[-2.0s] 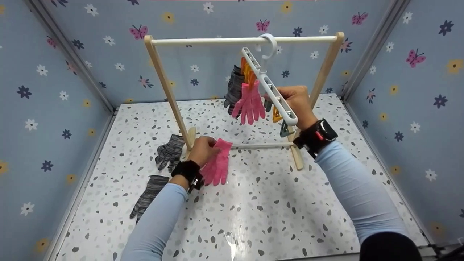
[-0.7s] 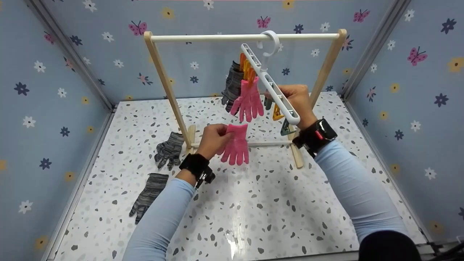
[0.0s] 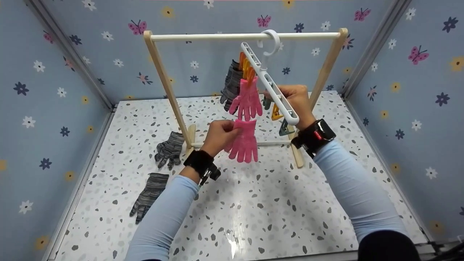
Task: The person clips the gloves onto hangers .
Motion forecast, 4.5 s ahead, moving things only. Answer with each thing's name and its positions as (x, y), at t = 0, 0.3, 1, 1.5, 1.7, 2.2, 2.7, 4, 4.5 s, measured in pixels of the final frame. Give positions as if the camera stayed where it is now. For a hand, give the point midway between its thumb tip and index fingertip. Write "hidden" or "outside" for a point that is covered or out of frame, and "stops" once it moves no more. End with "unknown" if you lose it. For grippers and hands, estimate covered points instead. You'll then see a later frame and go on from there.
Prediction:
pink knit glove: (244, 141) (247, 137) (255, 131) (258, 128) (260, 127) stops
left hand: (236, 126) (239, 123) (247, 116) (249, 112) stops
right hand: (260, 91) (260, 91) (260, 91) (260, 91) (260, 91) (262, 91) (262, 94) (267, 93) (264, 102)

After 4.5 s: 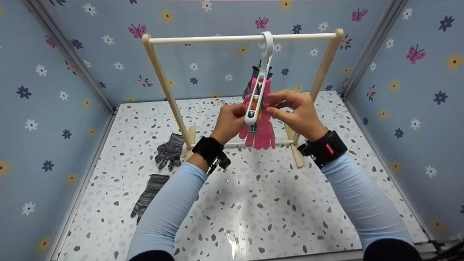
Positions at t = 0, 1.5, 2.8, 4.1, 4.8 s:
left hand: (249, 111) (243, 109) (216, 114) (181, 128) (164, 142)
right hand: (262, 102) (255, 111) (261, 111) stops

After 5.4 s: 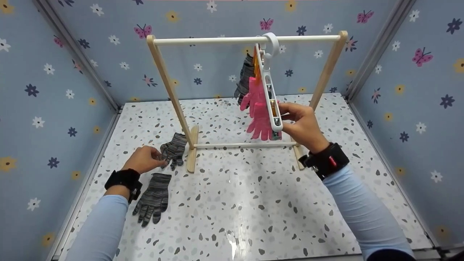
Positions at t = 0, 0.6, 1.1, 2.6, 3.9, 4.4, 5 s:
gray striped glove: (154, 198) (154, 198) (155, 199) (155, 194) (167, 170) (174, 160) (184, 153)
left hand: (159, 156) (159, 170) (155, 175) (156, 171) (161, 149) (169, 142) (176, 135)

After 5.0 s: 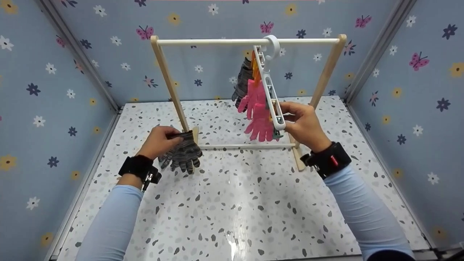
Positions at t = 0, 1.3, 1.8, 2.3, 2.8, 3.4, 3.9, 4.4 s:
gray striped glove: (186, 152) (202, 145) (205, 143) (209, 141) (216, 143) (222, 144) (227, 145) (234, 146)
left hand: (177, 135) (194, 130) (197, 128) (201, 126) (209, 128) (216, 129) (222, 130) (229, 131)

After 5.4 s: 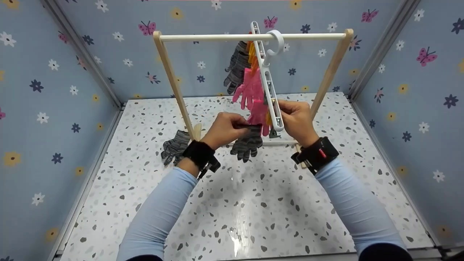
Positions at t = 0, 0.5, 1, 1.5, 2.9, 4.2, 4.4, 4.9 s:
gray striped glove: (247, 142) (252, 142) (258, 142) (258, 141) (262, 135) (263, 133) stops
left hand: (243, 127) (249, 126) (254, 124) (256, 121) (254, 122) stops
right hand: (265, 102) (264, 103) (264, 102) (264, 105) (261, 109) (262, 124) (257, 127) (256, 128)

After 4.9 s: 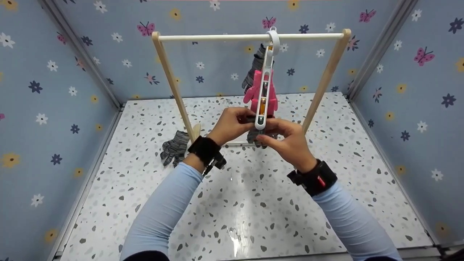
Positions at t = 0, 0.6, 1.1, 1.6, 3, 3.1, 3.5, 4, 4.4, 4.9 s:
left hand: (251, 119) (239, 116) (224, 115) (213, 118) (184, 127) (183, 127) (179, 127) (175, 129) stops

